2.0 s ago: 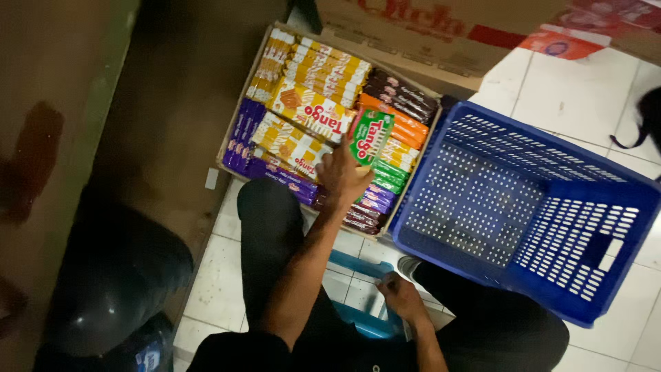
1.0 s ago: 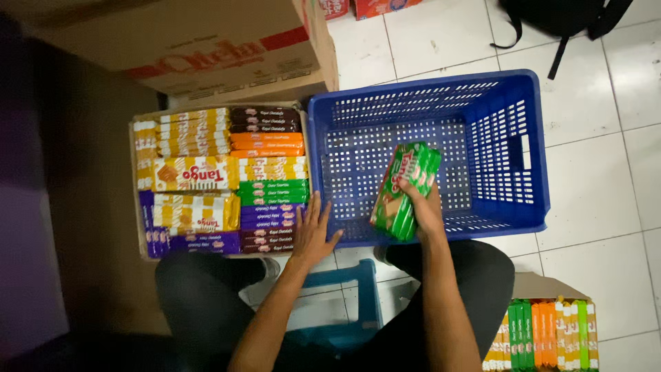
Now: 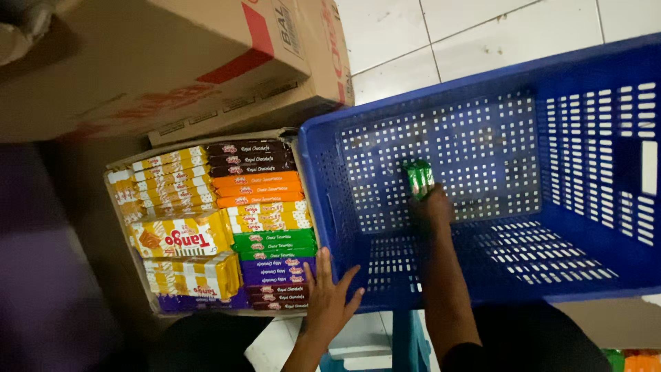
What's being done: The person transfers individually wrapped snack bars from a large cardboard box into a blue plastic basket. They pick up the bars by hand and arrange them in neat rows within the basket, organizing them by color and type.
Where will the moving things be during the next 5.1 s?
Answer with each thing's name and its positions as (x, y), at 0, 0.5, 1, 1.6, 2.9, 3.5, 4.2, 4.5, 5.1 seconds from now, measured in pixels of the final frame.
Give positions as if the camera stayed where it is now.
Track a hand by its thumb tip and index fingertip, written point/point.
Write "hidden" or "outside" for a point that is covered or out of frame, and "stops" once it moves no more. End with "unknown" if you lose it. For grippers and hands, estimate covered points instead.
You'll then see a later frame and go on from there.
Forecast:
yellow wafer pack bundle: (193, 277) (193, 277) (193, 277) (192, 274) (474, 276) (476, 173) (448, 183) stops
left hand: (362, 293)/(358, 269) (360, 304)/(353, 285) (219, 314)/(203, 303) (180, 286)/(170, 284) (367, 313)/(360, 293) (373, 293)/(367, 291) (371, 298)/(364, 295) (356, 327)/(352, 319) (149, 261)/(176, 259)
right hand: (411, 203)/(433, 193) (357, 275)/(362, 279) (364, 323)/(372, 294) (363, 318)/(375, 294) (456, 308)/(467, 266) (463, 194)/(493, 185) (421, 216)/(432, 207) (368, 259)/(371, 256) (344, 298)/(361, 290)

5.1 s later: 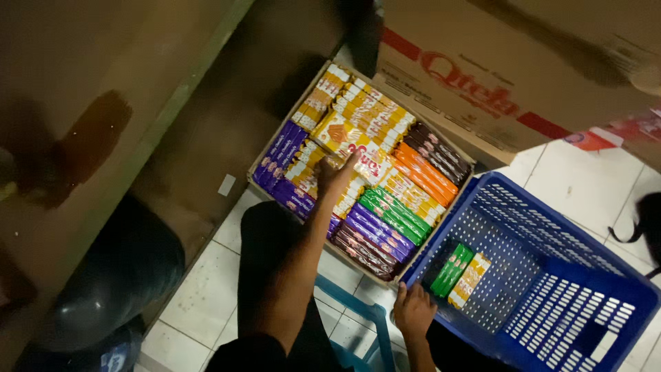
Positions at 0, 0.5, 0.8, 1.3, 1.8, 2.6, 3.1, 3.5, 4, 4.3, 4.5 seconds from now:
yellow wafer pack bundle: (352, 147) (353, 158) (398, 205) (478, 321) (560, 310) (491, 273) (492, 281) stops
left hand: (358, 157)/(331, 165) (355, 167)/(352, 174) (389, 225)/(383, 216) (451, 298)/(448, 283) (438, 325)/(440, 283) (418, 320)/(420, 280) (434, 318)/(430, 291) (379, 255)/(379, 242) (357, 252)/(345, 240) (368, 246)/(357, 246) (357, 246)/(343, 235)
right hand: (401, 290)/(410, 294) (407, 284)/(412, 285) (452, 250)/(453, 241) (498, 344)/(497, 316) (568, 318)/(582, 317) (495, 288)/(505, 284) (475, 275)/(468, 268) (417, 305)/(426, 301) (421, 297)/(427, 302) stops

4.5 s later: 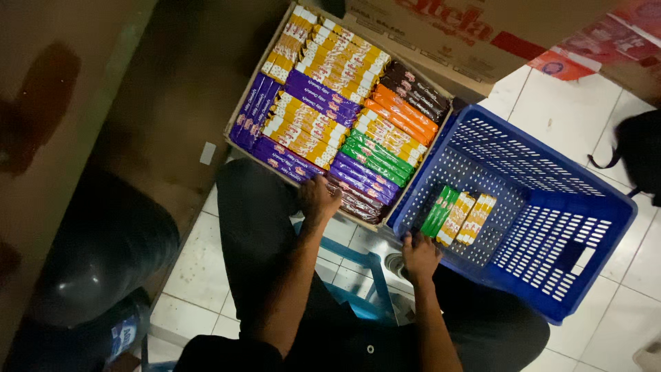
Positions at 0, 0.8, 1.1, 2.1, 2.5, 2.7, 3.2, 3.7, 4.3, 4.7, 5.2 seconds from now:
brown wafer pack bundle: (356, 203) (354, 201) (358, 200) (495, 227) (491, 195) (481, 182) (472, 178) (471, 172) stops
left hand: (340, 194)/(326, 185) (347, 191)/(324, 185) (359, 193)/(332, 182) (448, 215)/(440, 177) (426, 260)/(436, 206) (420, 261)/(435, 209) (427, 259)/(428, 216) (431, 249)/(431, 220) (360, 171)/(340, 182) (360, 167)/(352, 177) (381, 188)/(359, 185)
right hand: (407, 237)/(415, 243) (404, 236)/(413, 242) (405, 236)/(413, 240) (496, 249)/(511, 244) (493, 195)/(492, 205) (487, 175)/(477, 190) (476, 171)/(476, 188) (454, 231)/(445, 226) (405, 259)/(422, 249) (405, 256)/(423, 249) (415, 226)/(434, 213)

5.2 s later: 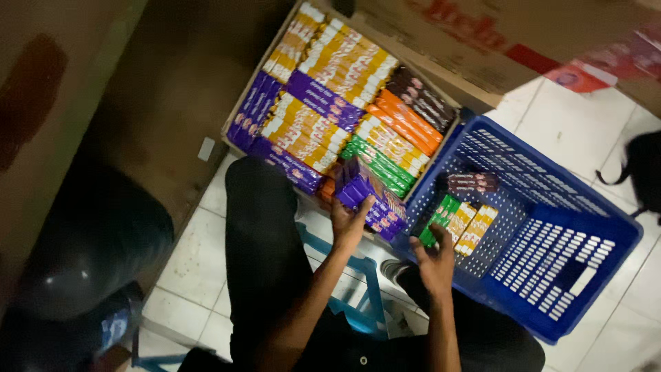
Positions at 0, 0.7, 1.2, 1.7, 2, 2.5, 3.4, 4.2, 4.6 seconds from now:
purple wafer pack bundle: (370, 198) (481, 252) (446, 207) (428, 201) (440, 199) (434, 206) stops
green wafer pack bundle: (380, 165) (380, 165) (380, 165) (380, 165) (380, 165) (380, 165) (383, 168) (438, 235) (511, 247)
left hand: (378, 202)/(357, 197) (448, 253)/(456, 206) (402, 260)/(434, 223) (400, 264)/(427, 228) (404, 263)/(427, 228) (426, 245)/(426, 226) (384, 155)/(360, 164) (442, 227)/(424, 211) (439, 224)/(428, 198)
right hand: (412, 243)/(432, 230) (498, 255)/(482, 248) (438, 214)/(449, 219) (426, 206)/(439, 215) (436, 204)/(445, 215) (415, 253)/(422, 247) (397, 262)/(409, 255) (410, 252)/(456, 213) (498, 243)/(500, 247)

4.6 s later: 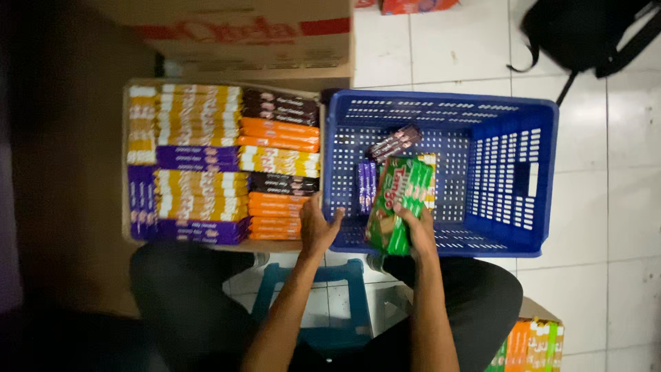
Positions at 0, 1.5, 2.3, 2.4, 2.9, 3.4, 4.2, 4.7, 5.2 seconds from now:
green wafer pack bundle: (399, 205) (353, 167) stops
yellow wafer pack bundle: (279, 161) (279, 161) (289, 159) (290, 160) (277, 179) (361, 206) (449, 184) (446, 182) (451, 188)
left hand: (342, 214)/(322, 196) (339, 202)/(320, 191) (274, 156)/(266, 176) (270, 157)/(266, 175) (261, 185)/(259, 188) (318, 197)/(304, 182) (349, 195)/(319, 183) (350, 191)/(322, 179) (291, 181)/(300, 183)
right hand: (388, 207)/(398, 207) (346, 205)/(357, 208) (351, 260)/(359, 243) (349, 262)/(361, 244) (295, 216)/(316, 181) (349, 222)/(365, 206) (449, 194)/(462, 190) (441, 184)/(458, 184) (339, 226)/(352, 227)

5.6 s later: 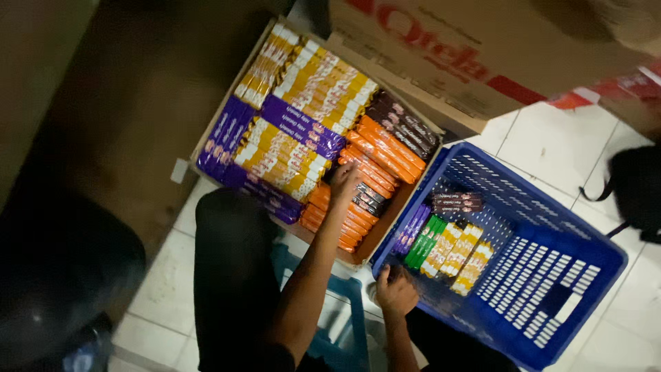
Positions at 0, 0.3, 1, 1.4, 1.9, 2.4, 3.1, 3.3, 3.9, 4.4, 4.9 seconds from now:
orange wafer pack bundle: (387, 149) (387, 149) (384, 206) (434, 281) (478, 262) (462, 262) stops
brown wafer pack bundle: (402, 124) (402, 124) (402, 124) (402, 124) (402, 124) (402, 124) (402, 124) (402, 124) (409, 125) (393, 167) (425, 269)
left hand: (356, 166)/(356, 166) (391, 149)/(364, 157) (399, 221)/(372, 197) (428, 281)/(420, 260) (413, 286)/(396, 231) (414, 287)/(397, 229) (389, 227)/(391, 217) (385, 191)/(385, 183) (417, 119)/(391, 119) (401, 178)/(383, 162) (411, 270)/(412, 251)
right hand: (388, 269)/(398, 273) (388, 272)/(395, 279) (392, 263)/(437, 223) (424, 308)/(449, 283) (474, 257)/(481, 271) (463, 260)/(471, 278) (381, 259)/(387, 262) (370, 261)/(391, 266) (380, 266)/(388, 270) (414, 247)/(417, 247) (410, 283)/(436, 262)

